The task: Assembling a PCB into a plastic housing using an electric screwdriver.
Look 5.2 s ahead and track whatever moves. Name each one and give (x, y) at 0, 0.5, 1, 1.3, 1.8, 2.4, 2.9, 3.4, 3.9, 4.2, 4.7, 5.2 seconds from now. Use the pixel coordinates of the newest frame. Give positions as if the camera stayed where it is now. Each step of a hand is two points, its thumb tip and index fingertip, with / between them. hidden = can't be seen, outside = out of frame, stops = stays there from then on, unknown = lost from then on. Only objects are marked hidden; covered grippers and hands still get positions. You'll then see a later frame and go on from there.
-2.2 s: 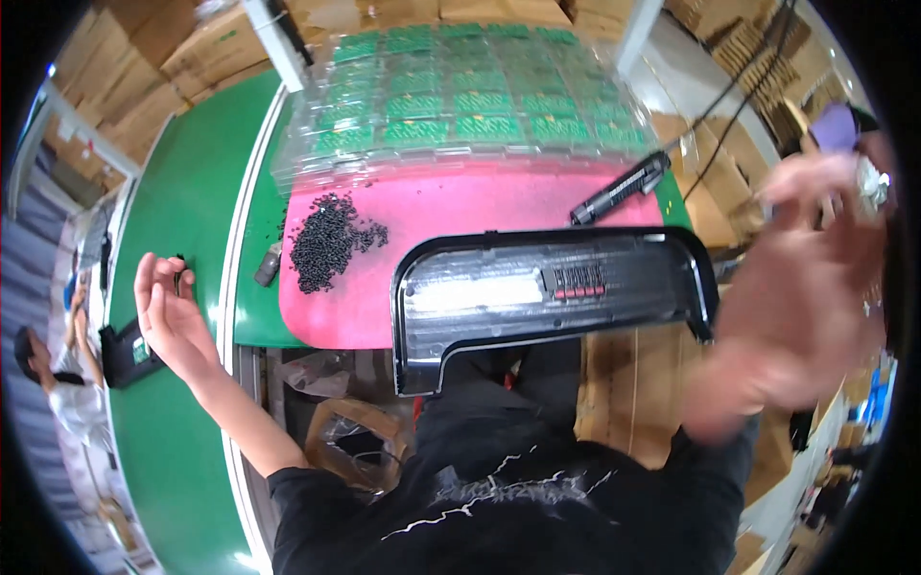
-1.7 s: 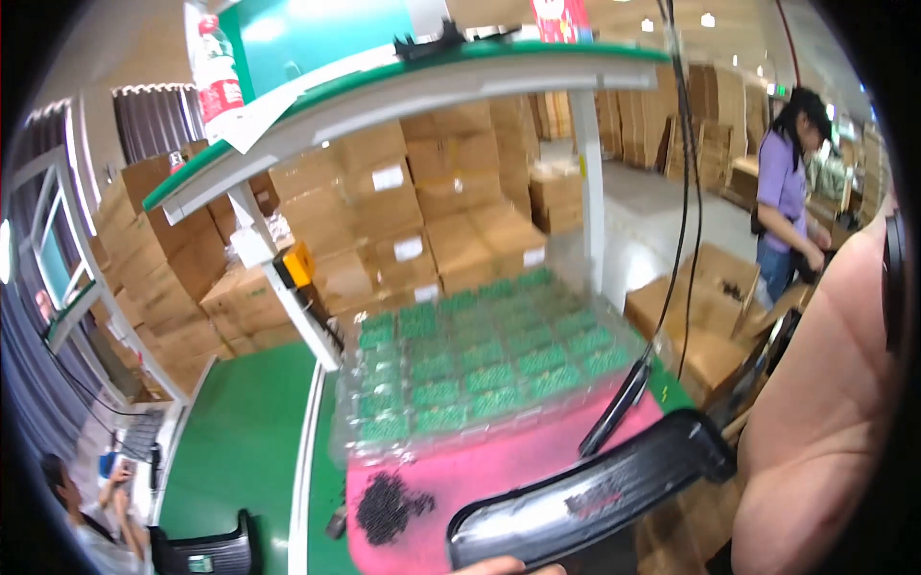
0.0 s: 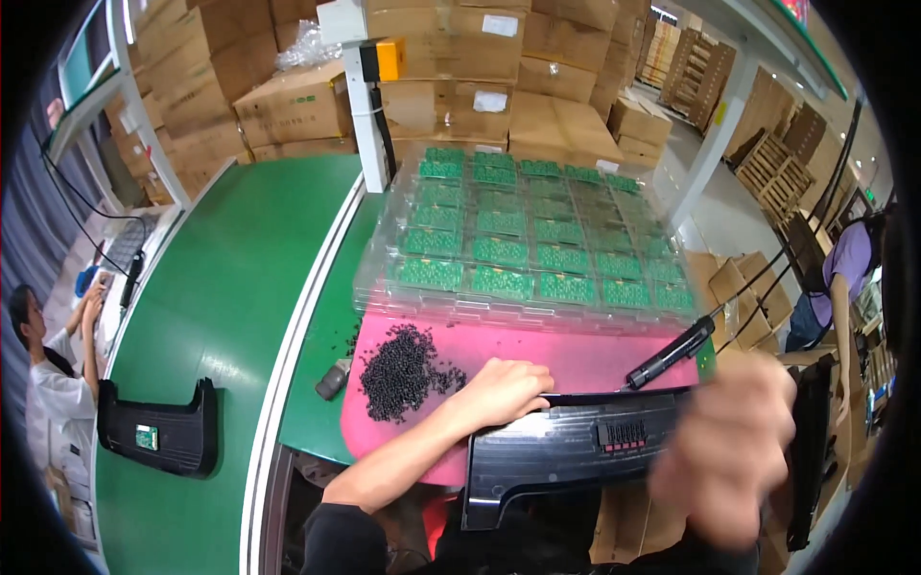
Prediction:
green circuit board: (538, 168) (551, 159) (562, 133) (662, 313) (657, 424) (632, 432) stops
black electric screwdriver: (671, 354) (671, 354) (671, 354) (671, 354) (671, 354) (671, 354) (671, 354) (671, 354) (694, 335) (669, 317) (741, 425) (768, 496)
handful of small black screws: hidden hidden hidden hidden hidden hidden hidden hidden (437, 354) (445, 351) (638, 439) (657, 460)
left hand: (561, 406)/(560, 390) (557, 396)/(553, 382) (555, 398)/(547, 381) (582, 392)/(588, 330) (605, 441)/(608, 399) (588, 449)/(595, 414) (588, 446)/(597, 411) (471, 367)/(481, 345) (432, 364)/(437, 354) (444, 355)/(450, 351) (628, 437)/(640, 427) (643, 460)/(660, 441)
right hand: (686, 457)/(688, 456) (533, 180)/(530, 151) (560, 144)/(589, 119) (651, 323)/(671, 256) (666, 441)/(675, 400) (644, 455)/(655, 420) (644, 456)/(655, 417) (720, 394)/(730, 367) (719, 313)/(734, 298) (675, 303)/(668, 294) (819, 402)/(789, 371) unknown

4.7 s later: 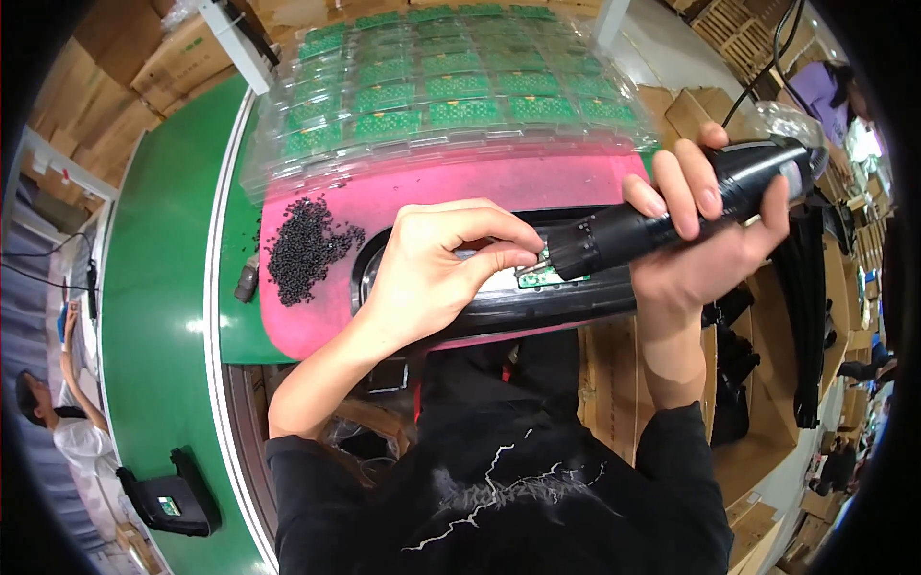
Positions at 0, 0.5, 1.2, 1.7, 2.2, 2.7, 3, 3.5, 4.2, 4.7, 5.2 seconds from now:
black electric screwdriver: (669, 213) (757, 315) (743, 240) (670, 194) (648, 174) (645, 170) (648, 212) (646, 239) (598, 195) (573, 172) (645, 225)
handful of small black screws: (534, 257) (572, 281) hidden hidden hidden hidden (532, 268) (536, 267) hidden hidden (532, 250)
left hand: (520, 258)/(529, 241) (554, 285)/(567, 256) (523, 216)/(527, 214) (518, 279)/(513, 268) (517, 281)/(509, 272) (516, 279)/(512, 269) (525, 278)/(521, 267) (527, 280)/(526, 264) (507, 212)/(481, 221) (504, 224)/(498, 212) (519, 261)/(520, 243)
right hand: (785, 179)/(718, 130) (826, 398)/(815, 304) (786, 295)/(722, 219) (677, 197)/(638, 182) (642, 179)/(613, 170) (627, 185)/(602, 174) (758, 279)/(680, 211) (775, 347)/(707, 242) (628, 210)/(575, 190) (562, 197)/(533, 180) (772, 287)/(671, 194)

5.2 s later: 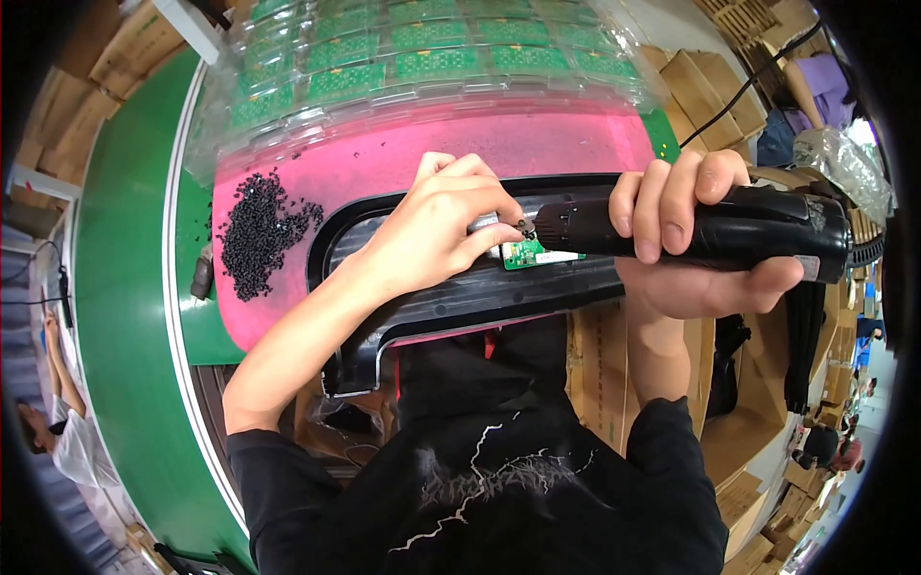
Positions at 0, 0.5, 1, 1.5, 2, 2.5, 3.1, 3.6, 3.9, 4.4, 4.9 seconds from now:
black plastic housing: (518, 259) (518, 259) (518, 259) (518, 259) (518, 259) (518, 259) (518, 259) (502, 248) (414, 268) (384, 237) (101, 317)
green circuit board: (541, 250) (541, 250) (541, 250) (541, 250) (541, 250) (541, 250) (541, 250) (541, 250) (496, 248) (401, 244) (85, 344)
black electric screwdriver: (688, 230) (675, 232) (644, 223) (631, 233) (690, 279) (715, 256) (698, 210) (657, 137) (603, 112) stops
handful of small black screws: (522, 227) hidden hidden hidden (523, 251) hidden hidden hidden hidden hidden hidden
left hand: (506, 240)/(507, 218) (503, 226)/(513, 215) (494, 203)/(507, 193) (500, 234)/(495, 220) (509, 257)/(506, 239) (514, 277)/(534, 224) (504, 247)/(513, 213) (315, 294)/(297, 326) (353, 364)/(393, 366) (250, 442)/(256, 377) (166, 448)/(166, 414)
right hand: (809, 315)/(714, 186) (787, 283)/(676, 181) (654, 260)/(591, 193) (613, 292)/(564, 215) (777, 390)/(711, 249) (778, 300)/(699, 209) (703, 231)/(649, 192) (720, 124)/(695, 117) (802, 431)/(807, 356) outside (789, 410)/(796, 417)

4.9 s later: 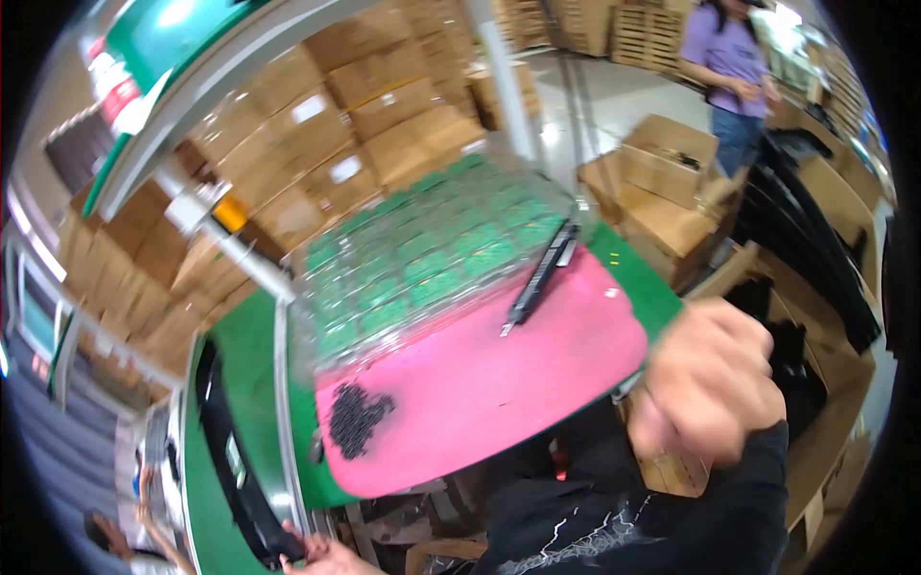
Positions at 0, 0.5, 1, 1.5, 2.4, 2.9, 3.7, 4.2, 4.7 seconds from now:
black plastic housing: (230, 460) (236, 494) (246, 532) (259, 572) stops
green circuit board: (233, 457) (247, 487) (264, 520) (286, 554) stops
black plastic housing: hidden (827, 229) (828, 186) (557, 390) (609, 338) (609, 338) (538, 409) (527, 402) (534, 400)
green circuit board: hidden hidden hidden hidden hidden hidden (433, 177) (458, 286) (512, 367)
left hand: (275, 554)/(280, 533) (259, 494)/(270, 480) (380, 418)/(390, 416) (384, 430)/(385, 424) (436, 248)/(427, 246) (439, 166)/(428, 171) (417, 453)/(405, 437) (398, 457)/(391, 424) (486, 374)/(502, 352)
right hand: (645, 392)/(658, 394) (833, 250)/(844, 228) (848, 232)/(853, 220) (616, 403)/(605, 395) (431, 183)/(432, 174) (426, 189)/(421, 179) (427, 180)/(425, 178) (446, 291)/(426, 266) (526, 372)/(517, 293)

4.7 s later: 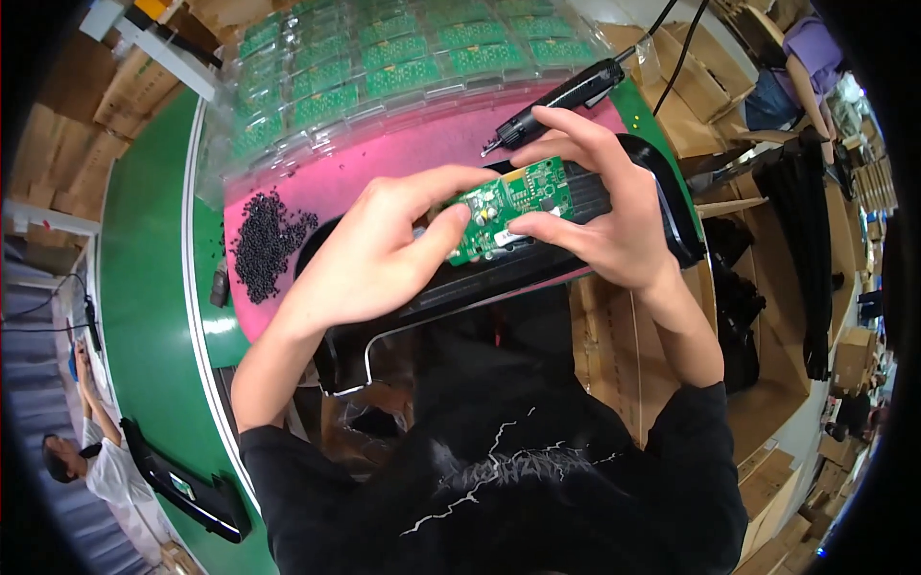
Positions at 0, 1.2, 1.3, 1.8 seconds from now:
green circuit board: (507, 210) (499, 230) stops
left hand: (463, 212)/(489, 182) (462, 264)/(453, 221) stops
right hand: (523, 222)/(547, 103) (541, 244)/(534, 196) stops

